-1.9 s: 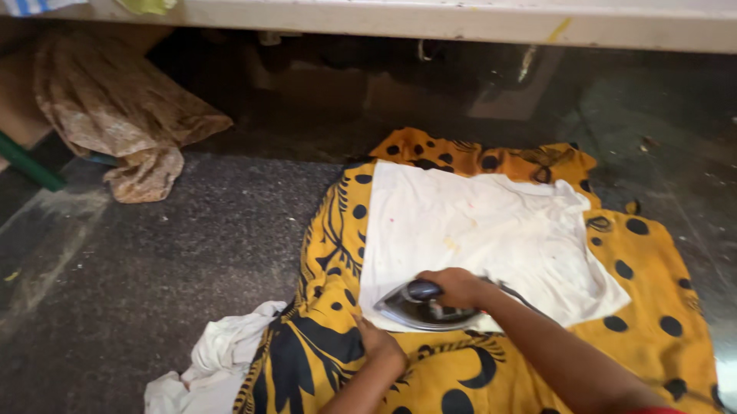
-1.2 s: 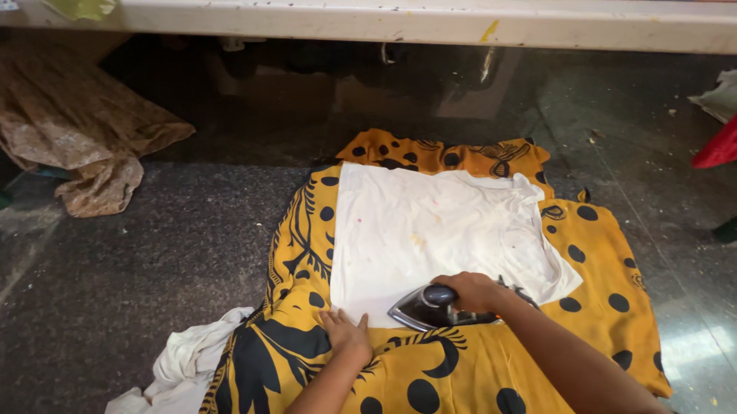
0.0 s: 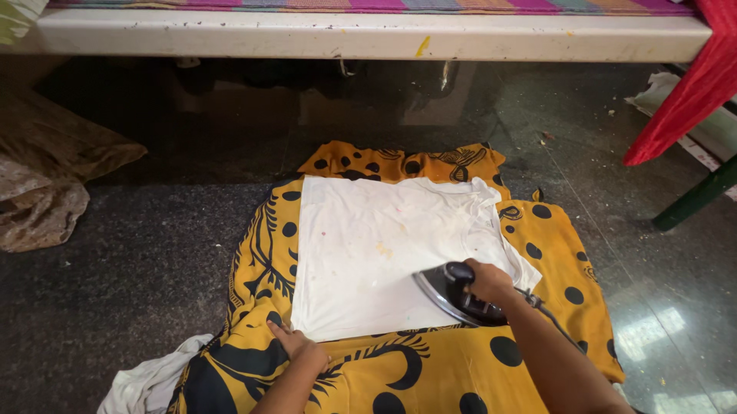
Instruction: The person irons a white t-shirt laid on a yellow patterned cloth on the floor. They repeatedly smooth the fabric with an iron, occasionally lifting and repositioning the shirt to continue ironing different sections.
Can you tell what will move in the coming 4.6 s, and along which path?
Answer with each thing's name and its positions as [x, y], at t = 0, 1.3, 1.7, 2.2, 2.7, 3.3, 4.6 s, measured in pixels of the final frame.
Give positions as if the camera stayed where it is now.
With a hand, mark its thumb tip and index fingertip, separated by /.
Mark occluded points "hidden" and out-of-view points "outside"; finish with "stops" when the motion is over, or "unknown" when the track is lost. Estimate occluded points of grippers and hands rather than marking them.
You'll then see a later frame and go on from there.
black and silver clothes iron: [461, 293] [452, 278] [447, 281] [409, 269] [444, 248] [373, 246] [471, 254]
left hand: [325, 368]/[304, 349] [323, 359]/[303, 337] [343, 314]/[329, 281] [342, 345]/[308, 299] stops
right hand: [467, 292]/[464, 266] [442, 248]/[462, 251] [435, 259]/[451, 249] [401, 257]/[409, 235] [432, 223]/[448, 212] [364, 230]/[373, 210] [467, 230]/[488, 217]

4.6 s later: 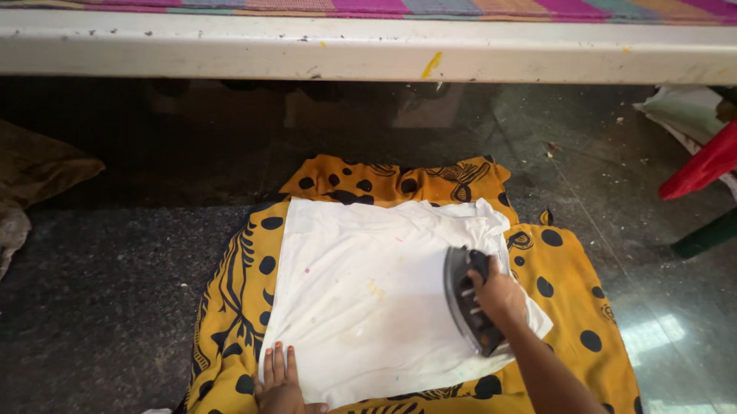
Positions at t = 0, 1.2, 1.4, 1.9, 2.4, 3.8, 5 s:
black and silver clothes iron: [474, 299] [519, 324] [517, 313] [512, 286] [544, 322] [452, 256] [466, 346]
left hand: [327, 409]/[286, 347] [323, 408]/[285, 343] [323, 409]/[284, 344] [321, 410]/[285, 344] [325, 411]/[287, 345] outside/[281, 347] [376, 393]/[321, 345]
right hand: [471, 271]/[494, 255] [517, 301]/[542, 282] [515, 287]/[540, 275] [510, 262]/[532, 257] [542, 296]/[566, 283] [451, 230]/[473, 226] [466, 332]/[475, 300]

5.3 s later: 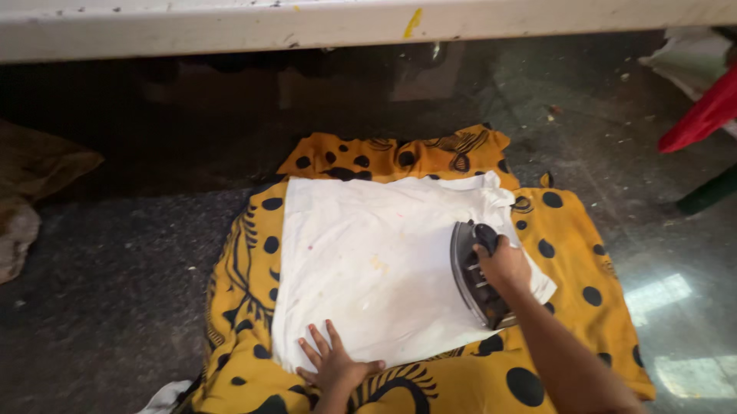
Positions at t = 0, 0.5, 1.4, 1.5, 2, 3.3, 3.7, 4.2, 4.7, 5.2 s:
black and silver clothes iron: [483, 274] [437, 297] [402, 296] [402, 282] [455, 225] [435, 218] [449, 277] [446, 245] [448, 219] [464, 303]
left hand: [386, 367]/[325, 321] [376, 368]/[303, 338] [378, 368]/[304, 337] [379, 369]/[306, 337] [375, 373]/[304, 342] [374, 369]/[304, 338] [377, 361]/[304, 337] [377, 364]/[305, 334] [375, 361]/[305, 333] [381, 360]/[310, 330]
right hand: [472, 247]/[493, 246] [441, 290]/[440, 261] [407, 294]/[397, 263] [402, 280]/[396, 250] [451, 202]/[474, 191] [428, 195]/[451, 189] [442, 253]/[465, 242] [442, 221]/[463, 221] [443, 195]/[465, 190] [458, 296]/[464, 264]

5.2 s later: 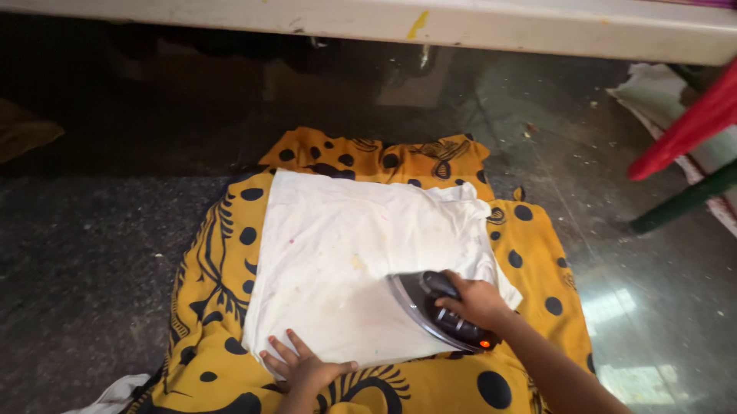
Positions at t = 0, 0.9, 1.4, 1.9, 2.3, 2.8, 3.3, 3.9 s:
black and silver clothes iron: [442, 310] [419, 239] [417, 237] [416, 309] [411, 279] [408, 247] [405, 283] [399, 217]
left hand: [357, 365]/[285, 332] [353, 366]/[284, 332] [353, 364]/[283, 328] [341, 362]/[282, 334] [339, 373]/[308, 305] [388, 354]/[403, 338] [396, 365]/[398, 369] [396, 355]/[413, 352]
right hand: [437, 303]/[445, 271] [415, 213]/[438, 212] [413, 210]/[434, 209] [410, 299]/[420, 266] [404, 256]/[425, 248] [401, 224]/[422, 221] [397, 265]/[416, 243] [392, 192]/[414, 184]

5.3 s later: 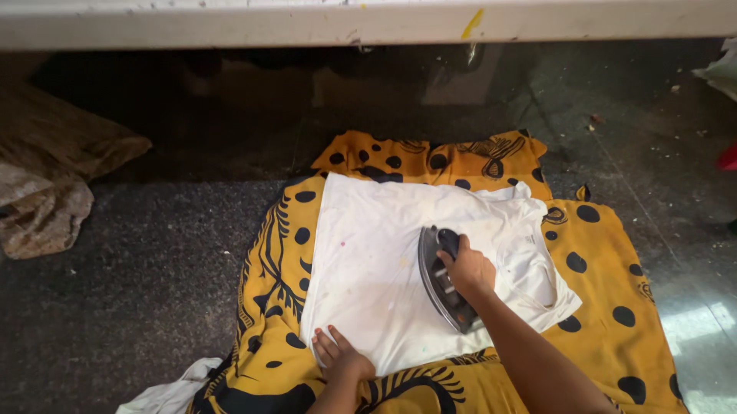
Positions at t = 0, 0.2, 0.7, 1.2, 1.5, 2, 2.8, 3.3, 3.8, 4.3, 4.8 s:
black and silver clothes iron: [449, 276] [443, 267] [454, 276] [486, 321] [445, 303] [414, 297] [421, 225] [419, 298] [406, 301] [401, 227] [403, 256]
left hand: [371, 373]/[325, 326] [379, 373]/[326, 326] [374, 369]/[325, 321] [365, 385]/[333, 366] [378, 375]/[384, 359] [396, 385]/[393, 357] [395, 374]/[399, 366] [393, 393]/[388, 378] [398, 381]/[393, 386] [399, 399]/[397, 403] [396, 390]/[396, 393]
right hand: [440, 252]/[461, 244] [435, 242]/[457, 238] [444, 254]/[466, 241] [488, 318]/[490, 286] [439, 290]/[449, 268] [412, 274]/[429, 251] [418, 199]/[436, 186] [413, 276]/[429, 255] [403, 281]/[416, 259] [398, 203]/[413, 189] [396, 234]/[417, 215]

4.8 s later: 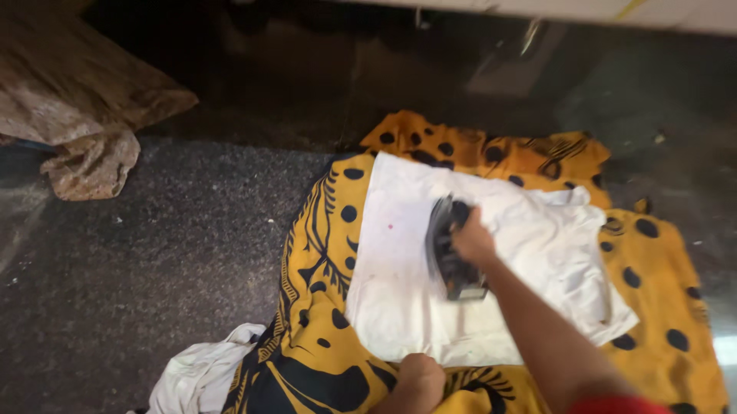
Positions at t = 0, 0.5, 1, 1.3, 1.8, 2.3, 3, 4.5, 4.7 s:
black and silver clothes iron: [456, 248] [445, 316] [435, 264] [431, 222] [431, 222] [415, 305] [412, 218] [403, 232] [400, 215]
left hand: [434, 380]/[432, 382] [402, 379]/[391, 355] [406, 379]/[385, 346] [407, 382]/[385, 347] [405, 373]/[385, 347] [405, 376]/[384, 351] [411, 379]/[387, 358] [415, 385]/[393, 361] [416, 388]/[394, 362]
right hand: [452, 225]/[476, 209] [444, 299]/[452, 269] [434, 240]/[449, 224] [431, 194]/[449, 186] [427, 197]/[449, 180] [413, 285]/[426, 261] [409, 189]/[430, 179] [393, 211]/[408, 195] [392, 193]/[408, 177]

